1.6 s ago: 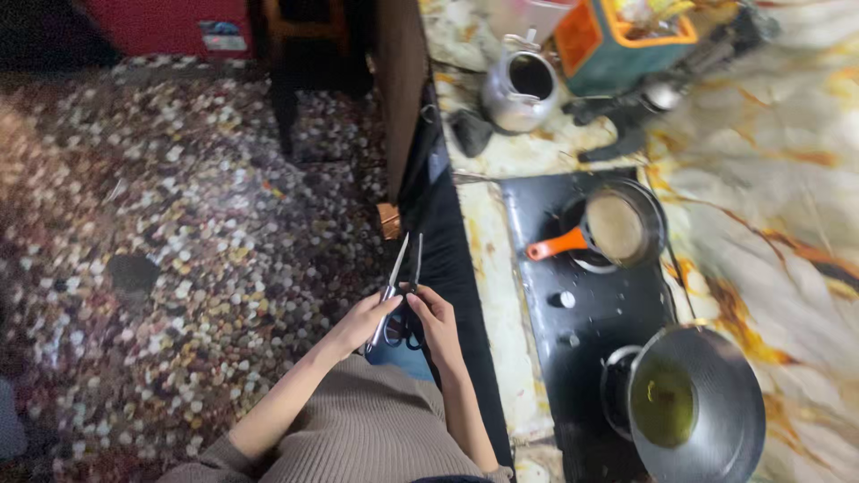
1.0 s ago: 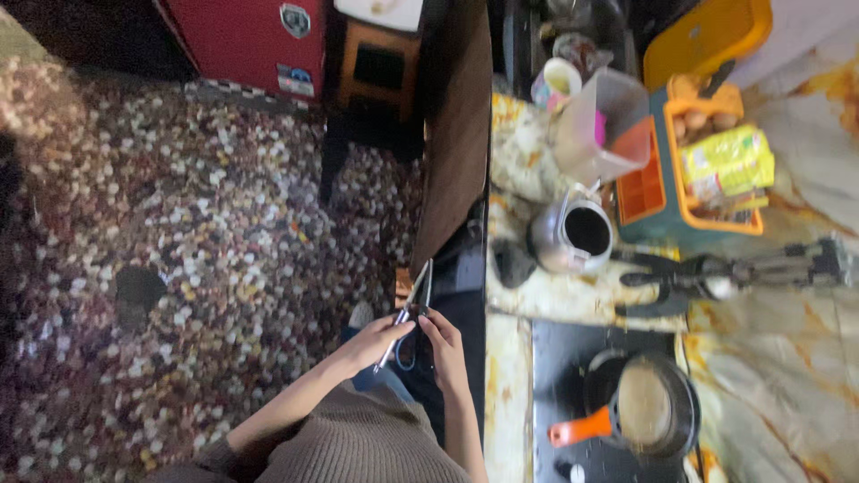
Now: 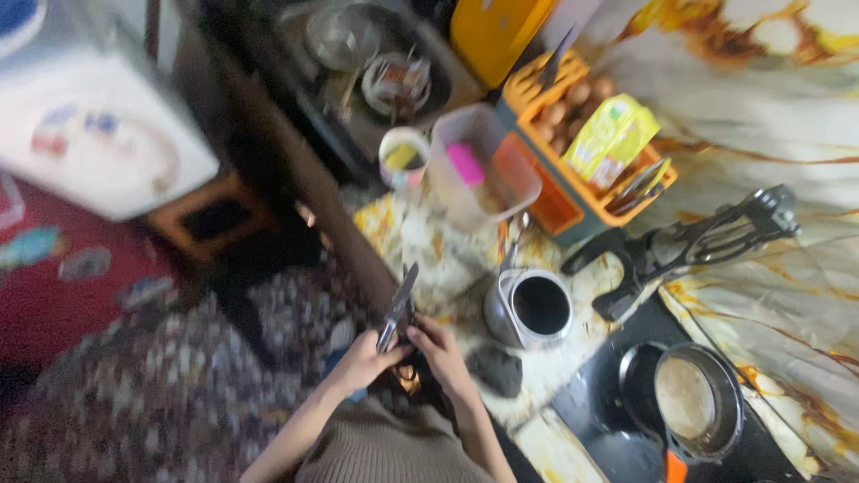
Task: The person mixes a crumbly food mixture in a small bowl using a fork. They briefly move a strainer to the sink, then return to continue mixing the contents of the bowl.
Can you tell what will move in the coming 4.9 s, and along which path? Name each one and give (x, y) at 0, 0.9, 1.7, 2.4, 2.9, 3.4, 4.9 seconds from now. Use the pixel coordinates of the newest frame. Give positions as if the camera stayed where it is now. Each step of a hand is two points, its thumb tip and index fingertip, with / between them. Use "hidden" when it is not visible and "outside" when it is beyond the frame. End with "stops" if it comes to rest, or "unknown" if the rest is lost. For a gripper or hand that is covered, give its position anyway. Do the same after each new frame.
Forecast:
steel knife: (397, 306) (417, 245) (465, 259) (441, 275) (440, 269) (436, 266) (435, 259)
dark-handled scissors: (408, 322) (432, 230) (541, 253) (635, 224) (638, 210) stops
metal spoon: (517, 236) (517, 236) (517, 236) (517, 236) (517, 236) (510, 258) (505, 247)
left hand: (410, 351)/(381, 353) (422, 289)/(400, 286) (462, 282)/(463, 297) (441, 281)/(438, 303) (443, 274)/(439, 296) (440, 268)/(435, 291) (437, 267)/(431, 286)
right hand: (410, 330)/(405, 319) (412, 295)/(438, 273) (504, 316)/(524, 306) (592, 287)/(623, 286) (496, 289)/(508, 293) (483, 291)/(489, 299) (501, 318)/(497, 325)

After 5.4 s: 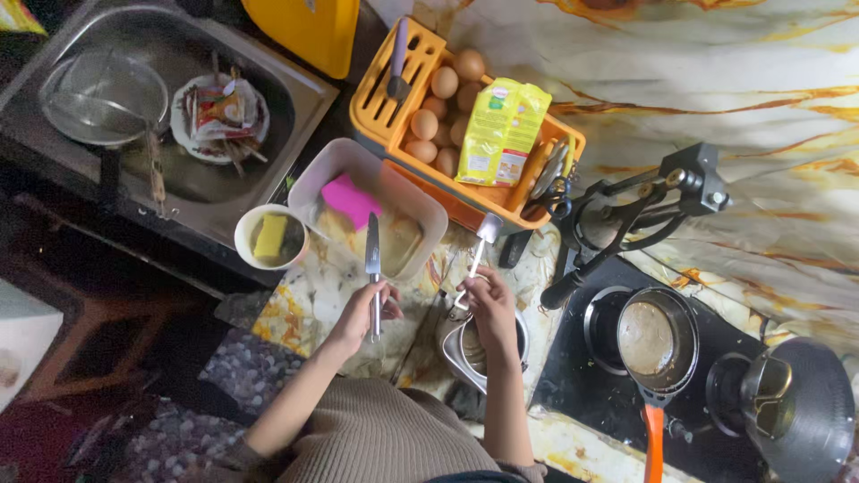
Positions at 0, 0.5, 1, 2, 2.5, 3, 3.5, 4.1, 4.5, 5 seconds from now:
steel knife: (373, 274) (382, 273) (379, 275) (384, 243) (431, 198) (413, 141) (402, 133) (394, 125) (410, 107) (389, 130)
metal spoon: (481, 248) (546, 177) (546, 177) hidden hidden hidden hidden hidden hidden hidden
left hand: (379, 279)/(382, 298) (382, 282)/(385, 302) (382, 278)/(387, 298) (383, 240)/(401, 256) (390, 288)/(397, 304) (397, 284)/(397, 298) (396, 279)/(363, 262) (419, 270)/(368, 255) (395, 288)/(369, 258) (393, 288)/(371, 265)
right hand: (472, 280)/(472, 269) (559, 232)/(536, 215) (561, 235)/(559, 227) (381, 306)/(387, 277) (449, 230)/(448, 228) (433, 175)/(434, 173) (413, 163)/(420, 154) (378, 154)/(394, 127) (401, 111)/(419, 103) (385, 169)/(394, 125)

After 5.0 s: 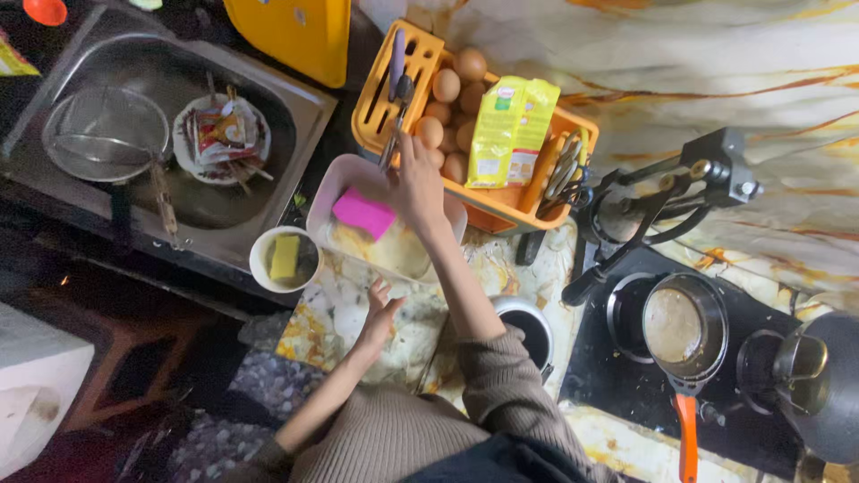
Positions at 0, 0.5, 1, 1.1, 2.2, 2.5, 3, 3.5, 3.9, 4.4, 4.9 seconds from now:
steel kettle: (517, 337) (517, 337) (499, 328) (502, 324) (482, 272) (482, 279) stops
dark cleaning rag: (506, 413) (506, 413) (506, 413) (506, 413) (506, 413) (482, 396) (566, 338) (526, 326) (561, 308) (487, 339) (517, 349)
left hand: (409, 289)/(385, 266) (426, 317)/(432, 282) (429, 314)/(422, 298) (424, 308)/(419, 293) (406, 301)/(396, 285) (409, 312)/(404, 295) (418, 341)/(418, 336) (408, 350)/(411, 348) (386, 355)/(392, 351) (396, 374)/(401, 372) (369, 382)/(376, 377)
right hand: (390, 171)/(396, 126) (387, 329)/(389, 309) (465, 355)/(467, 350) (477, 353)/(477, 345) (449, 284)/(438, 264) (469, 361)/(480, 339) (534, 316)/(555, 293) (482, 301)/(484, 272) (549, 267)/(560, 261) (482, 307)/(482, 288) (526, 313)/(525, 292)

